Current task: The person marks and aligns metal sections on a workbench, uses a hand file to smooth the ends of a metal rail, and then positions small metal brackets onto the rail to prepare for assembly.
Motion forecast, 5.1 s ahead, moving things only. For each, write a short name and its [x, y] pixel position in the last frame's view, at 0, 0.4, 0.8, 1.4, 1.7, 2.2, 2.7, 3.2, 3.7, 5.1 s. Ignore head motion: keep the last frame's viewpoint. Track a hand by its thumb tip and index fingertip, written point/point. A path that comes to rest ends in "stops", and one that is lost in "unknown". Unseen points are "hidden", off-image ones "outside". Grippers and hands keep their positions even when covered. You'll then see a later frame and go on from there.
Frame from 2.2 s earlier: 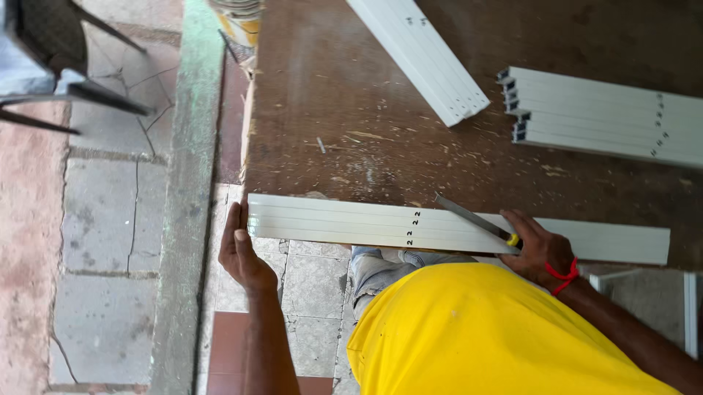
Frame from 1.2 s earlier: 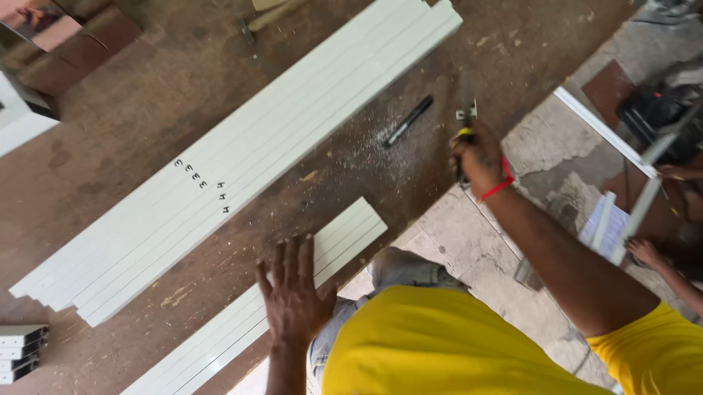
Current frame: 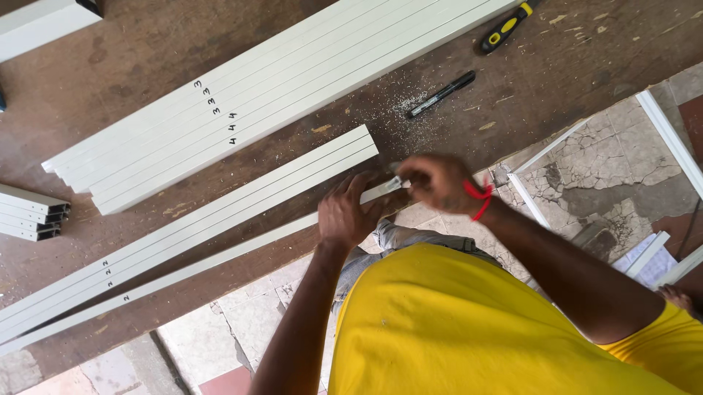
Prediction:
black marker pen: [440, 94] [440, 94] [463, 83] [466, 31] [460, 97] [427, 166] [415, 171] [416, 176] [422, 131] [420, 153]
small black marker cap: [465, 79] [465, 79] [479, 80] [436, 82] [420, 83] stops
small metal bracket: [395, 182] [396, 187] [399, 185] [401, 184] [399, 182] [394, 182] [385, 187] [394, 184] [393, 143] [388, 165]
left hand: [380, 198]/[371, 178] [393, 193]/[388, 186] [394, 192]/[389, 187] [395, 191]/[391, 183] [395, 190]/[388, 183] [394, 190]/[386, 179] [394, 191]/[384, 181] [398, 193]/[386, 179] [364, 172]/[357, 162] [393, 172]/[388, 160]
right hand: [410, 183]/[399, 171] [429, 157]/[418, 145] [458, 92]/[465, 76] [459, 46]/[452, 55] [426, 117]/[425, 103] [405, 178]/[408, 170] [402, 186]/[399, 173] [405, 179]/[402, 169] [403, 149]/[402, 131] [404, 160]/[406, 150]

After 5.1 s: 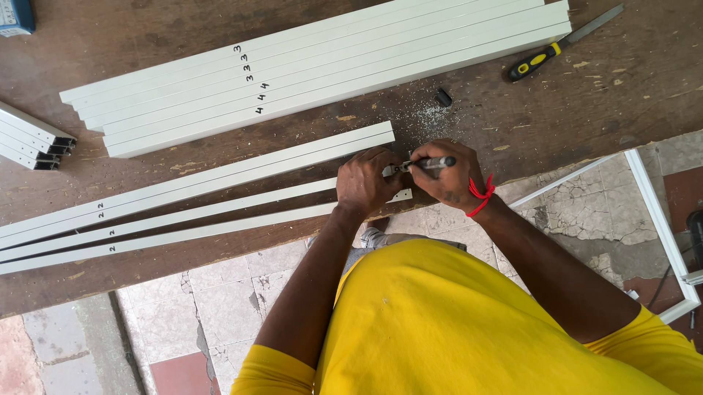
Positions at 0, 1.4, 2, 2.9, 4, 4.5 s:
black marker pen: [429, 163] [435, 151] [446, 148] [426, 148] [401, 123] [432, 113]
small metal bracket: [397, 169] [412, 155] [401, 159] [393, 161] [382, 133] [388, 129]
white metal rail marked 2: [177, 195] [190, 203] [187, 206] [179, 218] stops
left hand: [400, 177]/[397, 164] [378, 170]/[375, 157] [395, 168]/[395, 156] [399, 169]/[395, 156] [383, 139]/[380, 125] [382, 136]/[380, 126]
right hand: [413, 167]/[417, 158] [418, 161]/[423, 147] [423, 152]/[421, 150] [405, 155]/[408, 148] [389, 139]/[395, 121] [409, 116]/[410, 115]

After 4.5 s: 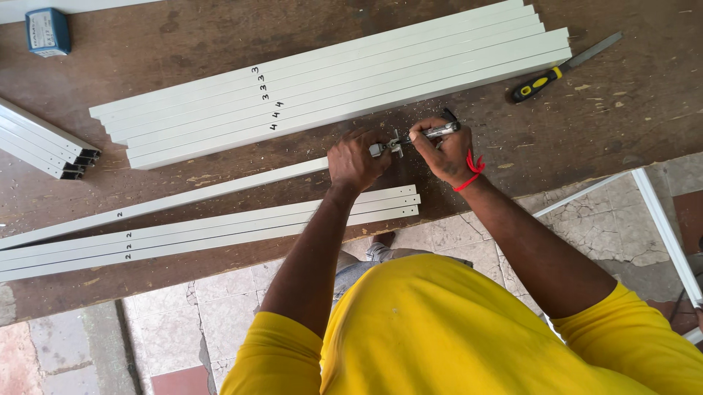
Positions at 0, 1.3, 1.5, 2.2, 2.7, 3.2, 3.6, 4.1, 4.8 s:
black marker pen: [435, 132] [422, 129] [419, 138] [429, 150] [443, 146] [419, 150] [414, 150] [412, 155] [470, 166]
small metal bracket: [393, 146] [392, 146] [396, 148] [410, 156] [395, 158] [393, 157] [393, 158] [393, 159] [446, 168]
white metal rail marked 2: [191, 226] [191, 226] [191, 226] [191, 226] [191, 226] [191, 226] [191, 226] [191, 226] [195, 212]
white metal rail marked 2: [187, 196] [182, 198] [188, 200] [193, 186] [187, 184] stops
left hand: [387, 153]/[385, 143] [388, 154]/[383, 143] [378, 160]/[371, 139] [371, 170]/[370, 147] [411, 176]/[401, 145] [407, 173]/[398, 145] [408, 175]/[397, 144] [387, 167]/[396, 144] [384, 173]/[368, 175]
right hand: [413, 134]/[414, 133] [405, 129]/[406, 121] [407, 153]/[409, 136] [419, 164]/[420, 149] [427, 144]/[422, 132] [404, 155]/[407, 148] [402, 159]/[402, 150] [401, 165]/[406, 151] [453, 173]/[460, 161]

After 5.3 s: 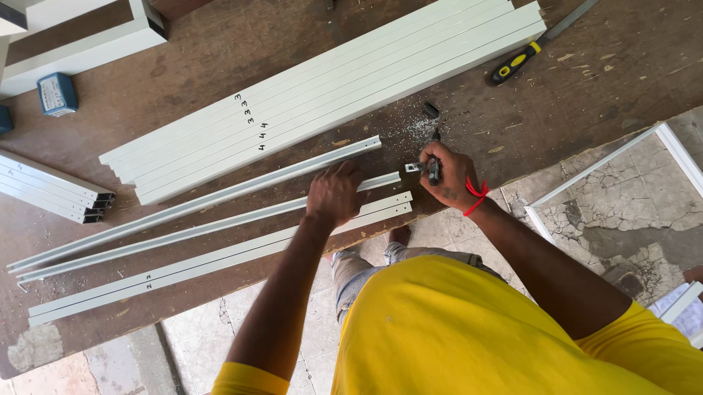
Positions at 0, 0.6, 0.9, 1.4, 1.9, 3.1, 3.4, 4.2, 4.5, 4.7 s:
black marker pen: [434, 160] [416, 164] [436, 158] [412, 167] [421, 149] [447, 163] [447, 163] [432, 169] [429, 168] [422, 172]
small metal bracket: [414, 167] [389, 176] [393, 172] [392, 174] [394, 172] [426, 167] [424, 169] [412, 175] [411, 175] [396, 181]
white metal rail marked 2: [207, 260] [207, 260] [207, 260] [207, 260] [207, 260] [207, 260] [202, 246] [207, 235] stops
left hand: [369, 195]/[361, 178] [405, 189]/[391, 156] [409, 187]/[396, 158] [407, 184]/[396, 160] [405, 186]/[395, 160] [383, 196]/[380, 189] [375, 184]/[361, 188] [370, 194]/[362, 179] [389, 193]/[379, 171] [411, 193]/[401, 164]
right hand: [424, 172]/[424, 158] [411, 177]/[402, 161] [418, 157]/[414, 149] [402, 173]/[402, 161] [400, 158]/[410, 158] [436, 172]/[441, 158] [435, 172]/[439, 159] [424, 179]/[426, 165] [421, 181]/[420, 166] [413, 192]/[412, 170]

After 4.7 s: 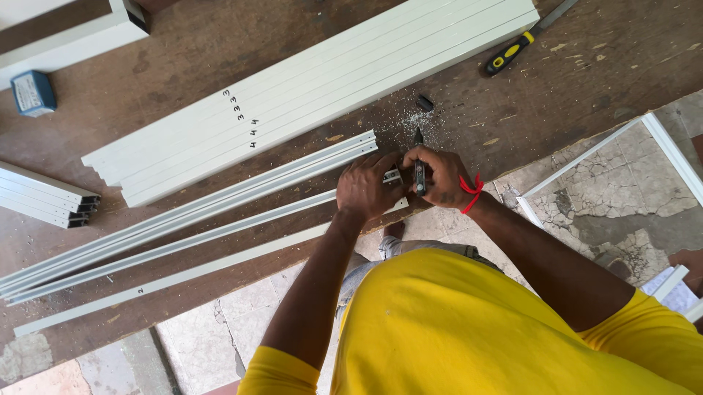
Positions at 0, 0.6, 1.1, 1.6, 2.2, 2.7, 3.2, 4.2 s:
black marker pen: [418, 166] [430, 160] [416, 167] [442, 147] [459, 155] [436, 165] [421, 174] [438, 171]
small metal bracket: [392, 176] [388, 176] [387, 180] [391, 181] [442, 161] [420, 167] [405, 176] [382, 188]
white metal rail marked 2: [203, 270] [203, 270] [203, 270] [203, 270] [203, 270] [200, 272] [197, 246] [194, 253]
white metal rail marked 2: [198, 240] [196, 243] [196, 243] [196, 243] [190, 233] stops
left hand: [407, 187]/[396, 157] [411, 188]/[393, 164] [406, 188]/[392, 171] [413, 191]/[395, 165] [363, 174]/[345, 136] [376, 221]/[365, 187] [361, 201]/[362, 180] [405, 197]/[392, 168]
right hand: [410, 186]/[409, 164] [409, 168]/[410, 164] [406, 178]/[401, 166] [409, 150]/[414, 148] [446, 163]/[450, 148] [426, 174]/[430, 160] [415, 181]/[416, 169] [415, 174]/[411, 170]

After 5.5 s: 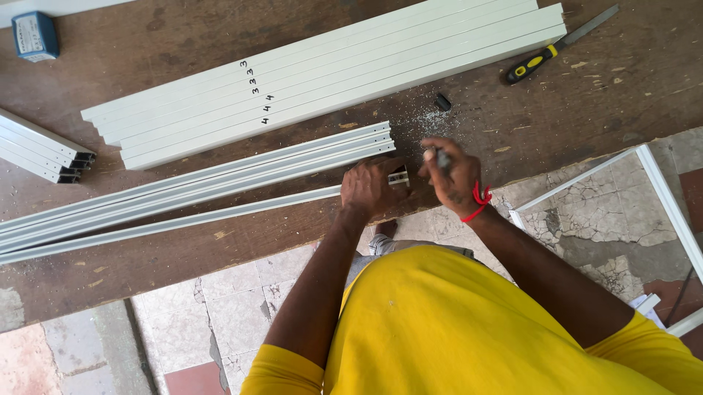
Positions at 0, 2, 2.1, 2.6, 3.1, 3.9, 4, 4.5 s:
black marker pen: [442, 159] hidden hidden [282, 167] [298, 175] [342, 172] [403, 168] [537, 147]
small metal bracket: [399, 177] hidden hidden [501, 135] [501, 135] [501, 135] [501, 135] [518, 128]
white metal rail marked 2: [192, 222] [127, 169] [48, 162] [34, 209] [146, 226] [140, 218] [152, 209] [154, 208]
white metal rail marked 2: [189, 199] [140, 144] [61, 133] [48, 181] [148, 214] [138, 207] [150, 198] [152, 196]
white metal rail marked 2: [187, 190] [123, 134] [35, 122] [35, 159] [144, 203] [134, 198] [147, 189] [149, 186]
white metal rail marked 2: [185, 180] [110, 121] [14, 108] [26, 137] [140, 193] [131, 188] [145, 179] [147, 176]
left hand: [406, 195]/[400, 165] [174, 171]/[104, 107] [123, 144]/outside outside [16, 260]/[61, 212] [218, 193]/[214, 176] [267, 199]/[264, 182] [324, 184]/[321, 134]

